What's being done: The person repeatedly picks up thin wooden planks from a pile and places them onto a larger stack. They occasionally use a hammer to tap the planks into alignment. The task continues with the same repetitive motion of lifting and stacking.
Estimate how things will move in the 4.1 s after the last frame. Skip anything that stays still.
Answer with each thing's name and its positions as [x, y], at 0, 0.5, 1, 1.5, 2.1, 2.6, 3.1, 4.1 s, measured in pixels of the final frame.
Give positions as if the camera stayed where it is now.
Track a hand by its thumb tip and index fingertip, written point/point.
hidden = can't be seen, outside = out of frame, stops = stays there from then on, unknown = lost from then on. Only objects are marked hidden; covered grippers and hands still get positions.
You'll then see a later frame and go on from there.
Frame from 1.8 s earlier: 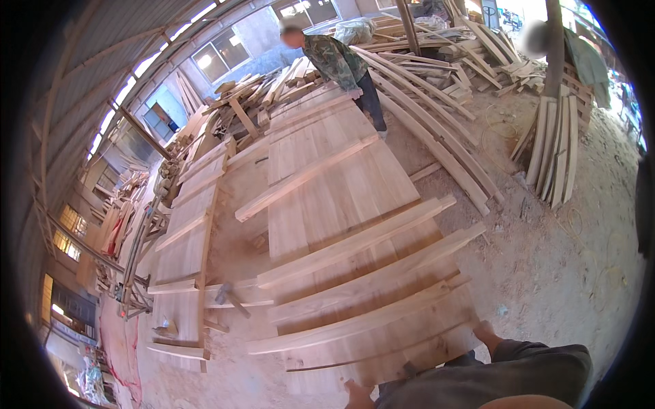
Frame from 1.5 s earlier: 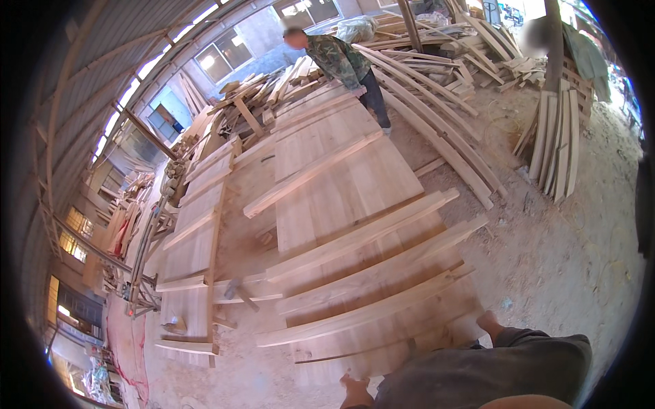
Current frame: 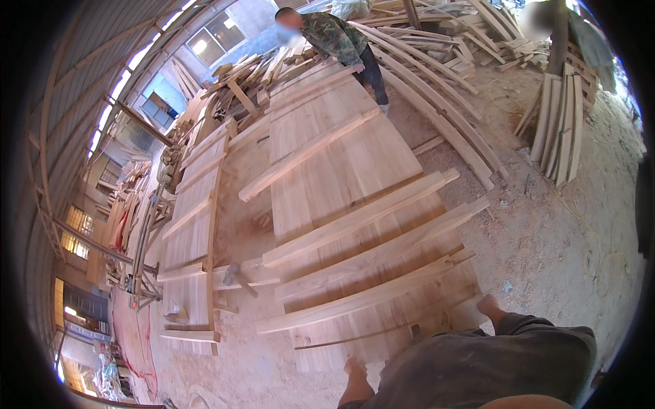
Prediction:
left hand: [354, 355]/[352, 355] [358, 357]/[362, 357] [347, 374]/[354, 372] [320, 392]/[323, 392] outside [305, 403]/[302, 401] outside outside
right hand: [480, 304]/[484, 303] [483, 303]/[487, 301] [479, 307]/[486, 297] [282, 295]/[276, 274] [355, 356]/[352, 351] [409, 358]/[412, 354] [394, 362]/[396, 358] [259, 340]/[254, 328]

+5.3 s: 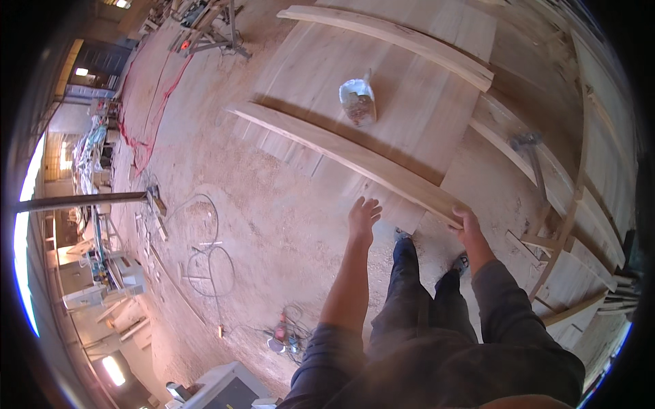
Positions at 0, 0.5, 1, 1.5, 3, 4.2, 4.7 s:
notched wooden beam: [350, 157] [428, 201] [500, 231] [488, 238] [363, 159] [346, 142] [338, 126]
left hand: [370, 201]/[363, 199] [400, 191]/[398, 192] [483, 212]/[466, 215] [481, 221]/[464, 226] [396, 204]/[373, 205] [340, 298]/[330, 297] [304, 262]/[301, 264]
right hand: [455, 208]/[456, 205] [524, 272]/[523, 262] [571, 281]/[567, 275] [558, 287]/[554, 288] [476, 204]/[469, 207] [470, 186]/[464, 191] [434, 201]/[446, 189]

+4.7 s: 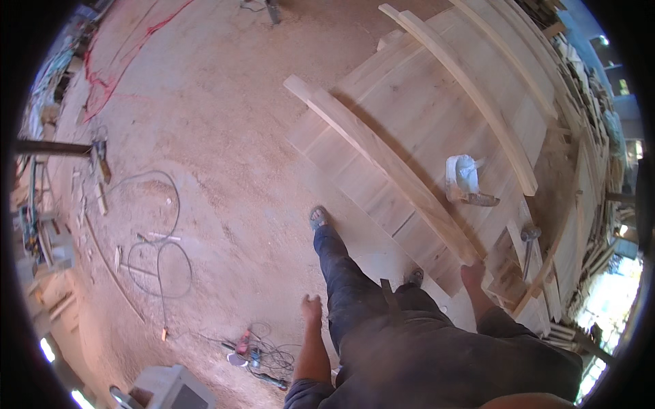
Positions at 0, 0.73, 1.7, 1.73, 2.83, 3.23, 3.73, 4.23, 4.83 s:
notched wooden beam: [387, 164] [378, 181] [378, 181] [378, 181] [398, 192] [408, 187] [450, 235] [438, 230] [408, 224]
left hand: [319, 302]/[308, 300] [205, 155]/[209, 156] [289, 65]/[292, 76] [284, 62]/[288, 73] [313, 94]/[311, 91] [322, 114]/[314, 98] [347, 119]/[338, 111] [395, 186]/[387, 186] [415, 220]/[413, 220]
right hand: [467, 271]/[476, 263] [389, 264]/[391, 260] [298, 270]/[307, 268] [298, 269]/[307, 267] [297, 284]/[304, 281] [291, 302]/[298, 299] [284, 339]/[289, 336] [448, 308]/[457, 298] [467, 281]/[473, 263]

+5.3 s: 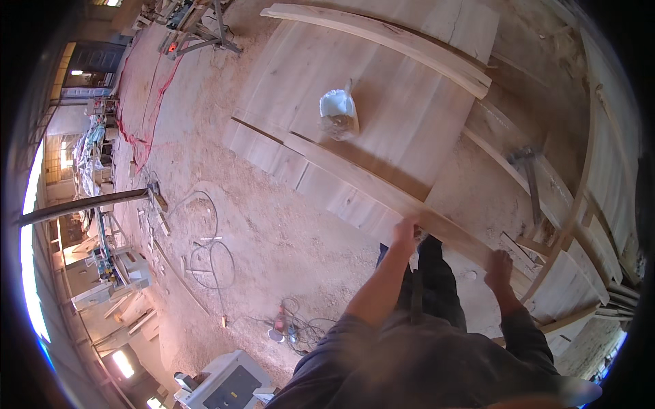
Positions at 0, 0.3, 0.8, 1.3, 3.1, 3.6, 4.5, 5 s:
notched wooden beam: [407, 208] [427, 224] [444, 238] [484, 267] [419, 4] outside stops
notched wooden beam: outside outside outside outside outside outside [454, 28] [491, 96]
left hand: [414, 216]/[414, 218] [430, 226]/[428, 220] [426, 233]/[425, 228] [464, 260]/[464, 250] [402, 39]/[381, 31] [395, 44]/[378, 36] [397, 39]/[380, 32] [496, 63]/[489, 67]
right hand: [491, 272]/[495, 257] [508, 286]/[511, 275] [507, 292]/[509, 284] [525, 304]/[532, 294] [485, 46]/[486, 37] [489, 1]/outside [540, 114]/[543, 105] [541, 234]/[557, 220]

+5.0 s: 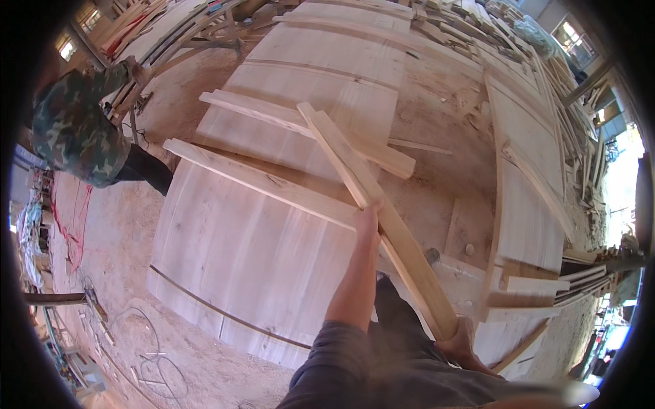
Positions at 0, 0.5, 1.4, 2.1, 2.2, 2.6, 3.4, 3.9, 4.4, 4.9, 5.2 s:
notched wooden beam: [384, 215] [384, 330] [398, 362] [355, 344] [342, 339] [297, 323] [283, 315] [234, 300] [238, 296] [221, 292] [194, 281]
left hand: [381, 200]/[375, 201] [409, 347]/[406, 337] [417, 366]/[412, 360] [340, 340]/[312, 340] [324, 333]/[296, 333] [267, 316]/[242, 313] [247, 306]/[223, 304] [195, 280]/[176, 276] unknown
right hand: [441, 340]/[457, 324] [475, 374]/[479, 363] [491, 372]/[492, 364] [452, 368]/[450, 360] [443, 367]/[441, 358] [403, 361]/[400, 350] [407, 340]/[401, 342] [349, 333]/[343, 334] [361, 332]/[357, 333] [368, 334]/[374, 333] [267, 312]/[274, 303]

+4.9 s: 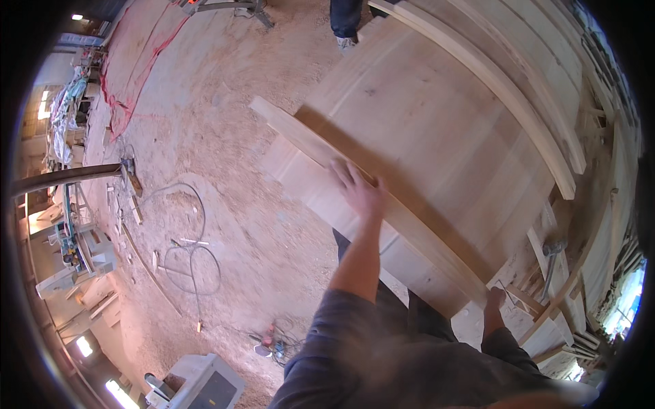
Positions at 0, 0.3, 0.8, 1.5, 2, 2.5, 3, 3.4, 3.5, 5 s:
notched wooden beam: [377, 198] [357, 179] [352, 179] [320, 160] [327, 164] [348, 181] [389, 220] [408, 230] [411, 233] [478, 297]
left hand: [374, 177]/[347, 161] [378, 190]/[356, 171] [215, 100]/[212, 98] [257, 85]/[270, 89] [268, 84]/[279, 93] [289, 99]/[299, 104] [294, 113]/[282, 105] [370, 213]/[346, 206] [389, 223]/[371, 216] [486, 287]/[474, 286]
right hand: [489, 286]/[492, 286] [439, 239]/[447, 230] [378, 218]/[391, 187] [381, 222]/[390, 197] [385, 224]/[394, 202] [406, 238]/[412, 216] [439, 271]/[451, 250] [474, 305]/[481, 285] [473, 304]/[481, 285] [511, 338]/[516, 327]

